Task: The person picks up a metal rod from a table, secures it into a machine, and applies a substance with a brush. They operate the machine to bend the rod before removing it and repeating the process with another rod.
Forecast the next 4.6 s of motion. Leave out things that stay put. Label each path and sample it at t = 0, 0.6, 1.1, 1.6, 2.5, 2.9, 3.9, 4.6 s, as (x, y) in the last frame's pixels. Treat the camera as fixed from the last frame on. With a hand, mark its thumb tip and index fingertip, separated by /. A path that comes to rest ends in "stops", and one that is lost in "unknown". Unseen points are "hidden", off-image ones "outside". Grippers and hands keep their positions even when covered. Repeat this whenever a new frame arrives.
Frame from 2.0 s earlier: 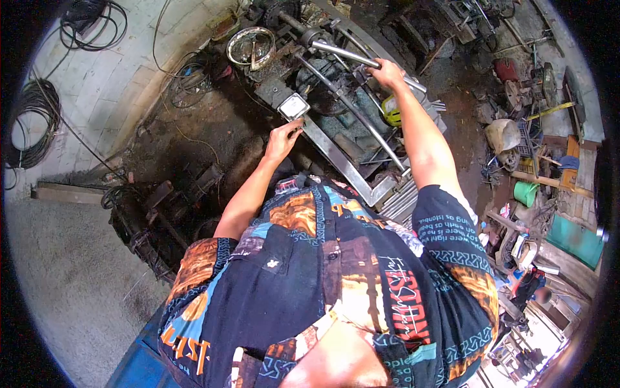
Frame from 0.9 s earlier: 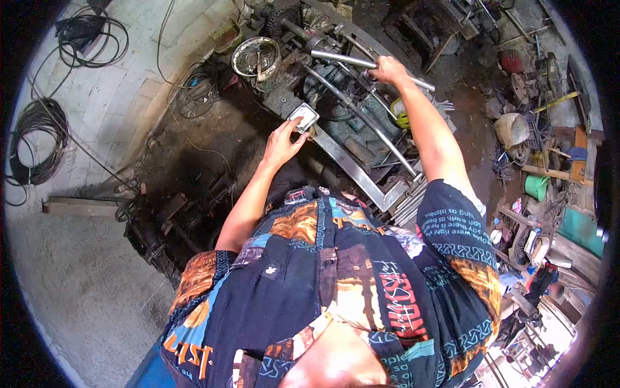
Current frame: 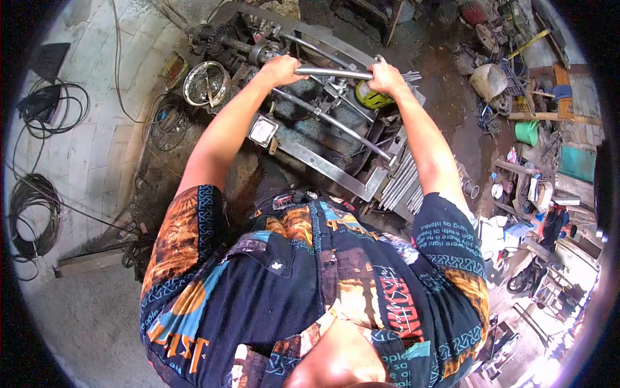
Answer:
thick steel vise handle bar: (331, 73) (329, 83) (320, 81) (346, 76) (334, 68) (335, 70) (336, 71) (335, 65)
left hand: (306, 79)/(294, 72) (295, 92)/(285, 89) (303, 112)/(294, 113) (339, 120)/(325, 119) (244, 102)/(259, 104) (244, 102)/(258, 105) (251, 110)/(260, 115) (301, 70)/(293, 63)
right hand: (370, 83)/(369, 75) (369, 84)/(369, 79) (347, 52)/(354, 53) (353, 51)/(357, 52) (354, 80)/(348, 64) (350, 73)/(353, 60) (350, 99)/(349, 92) (380, 117)/(380, 110)

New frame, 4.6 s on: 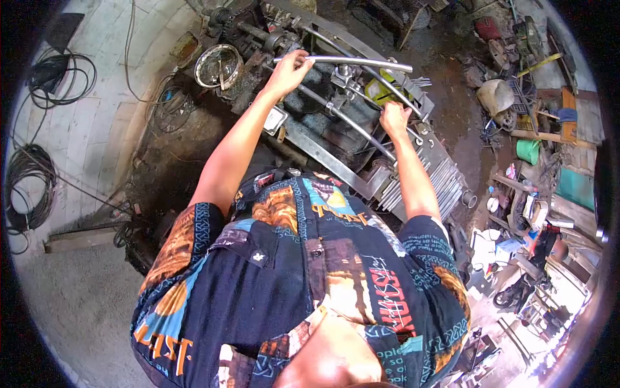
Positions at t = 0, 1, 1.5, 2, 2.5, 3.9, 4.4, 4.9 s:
thick steel vise handle bar: (347, 60) (377, 82) stops
thin silver metal rod: (367, 98) (334, 121) (325, 79) (329, 77) (315, 51) (340, 43) (311, 30) (341, 37)
left hand: (313, 61)/(306, 54) (314, 50)/(317, 48) (255, 63)/(257, 61) (256, 66)/(259, 63) (255, 66)/(257, 63) (195, 4)/outside (176, 14)/outside (175, 16)/outside
right hand: (385, 116)/(386, 110) (335, 145)/(340, 143) (320, 104)/(324, 106) (327, 102)/(335, 100) (320, 72)/(325, 70) (361, 60)/(361, 57) (339, 44)/(339, 42) (350, 42)/(349, 42)

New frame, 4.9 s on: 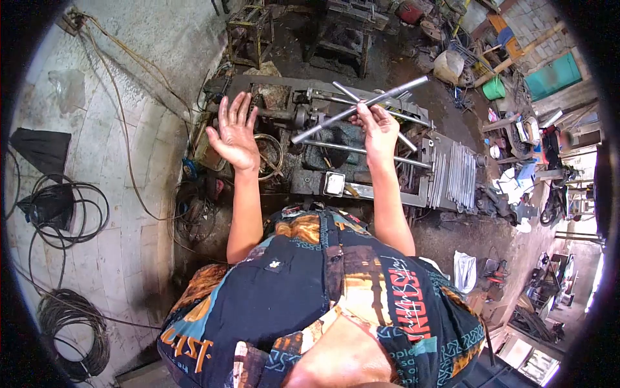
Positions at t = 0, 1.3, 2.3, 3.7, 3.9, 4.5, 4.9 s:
thin silver metal rod: (360, 107) (392, 115) (497, 239) (489, 196) (481, 188) (472, 187) (471, 185)
left hand: (205, 128)/(228, 96) (326, 118)/(346, 98) (488, 208)/(485, 200) (496, 181)/(489, 175) (493, 189)/(487, 182) (483, 190)/(475, 183) (467, 183)/(458, 177)
right hand: (363, 106)/(361, 105) (400, 141)/(400, 137) (496, 242)/(496, 238) (491, 193)/(490, 193) (481, 188)/(480, 189) (470, 187)/(469, 185) (466, 186)/(465, 183)

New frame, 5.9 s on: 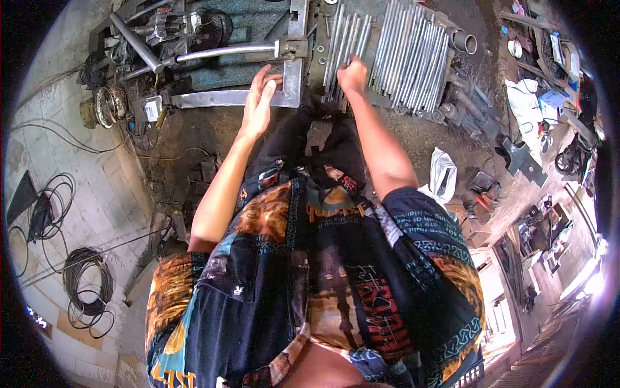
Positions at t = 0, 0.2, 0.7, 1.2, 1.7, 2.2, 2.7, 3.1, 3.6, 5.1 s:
thick steel vise handle bar: (136, 42) (136, 42) (136, 42) (136, 42) (136, 42) (136, 42) (136, 42) (136, 42) (136, 42) (167, 41)
thin metal rod with brownish end: hidden hidden (355, 56) (357, 58) (349, 74) (264, 90) (229, 107) (204, 75) (279, 54) (248, 25)
left hand: (273, 80)/(270, 66) (268, 86)/(267, 71) (269, 98)/(263, 81) (267, 96)/(262, 79) (264, 83)/(267, 67) (253, 105)/(256, 91) (227, 121)/(232, 110) (165, 100)/(171, 91) (160, 75)/(161, 68) (162, 32)/(160, 21)
right hand: (346, 65)/(351, 57) (351, 63)/(355, 59) (343, 64)/(352, 64) (351, 63)/(360, 57) (351, 78)/(350, 66) (289, 114)/(276, 106) (251, 127)/(249, 115) (216, 90)/(219, 83) (287, 73)/(293, 68) (235, 28)/(234, 22)

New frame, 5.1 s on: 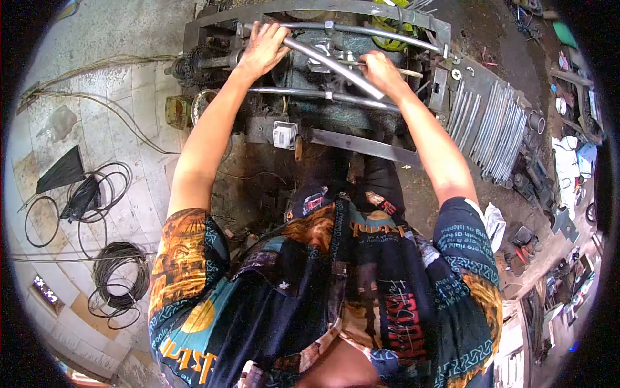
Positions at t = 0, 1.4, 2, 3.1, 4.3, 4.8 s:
thick steel vise handle bar: (329, 63) (336, 43) (334, 42) (323, 46) (332, 57) (340, 35)
left hand: (285, 46)/(286, 33) (300, 70)/(290, 64) (307, 73)/(296, 68) (258, 93)/(247, 78) (256, 120)/(249, 109) (336, 102)/(328, 88)
right hand: (364, 66)/(362, 59) (359, 66)/(357, 58) (362, 65)/(361, 56) (358, 38)/(359, 20) (326, 41)/(322, 16) outside

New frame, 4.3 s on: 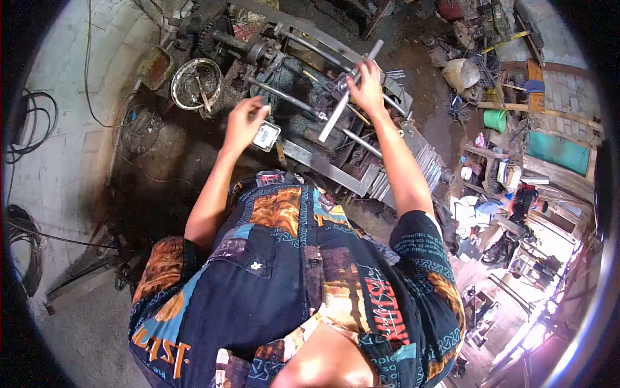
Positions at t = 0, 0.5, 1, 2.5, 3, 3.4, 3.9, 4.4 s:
thick steel vise handle bar: (350, 91) (356, 78) (338, 77) hidden (340, 68) (352, 90) stops
left hand: (268, 109)/(261, 98) (334, 123)/(331, 112) (304, 100)/(304, 93) unknown
right hand: (350, 78)/(360, 61) (365, 51)/(365, 50) (375, 44)/(376, 50) unknown

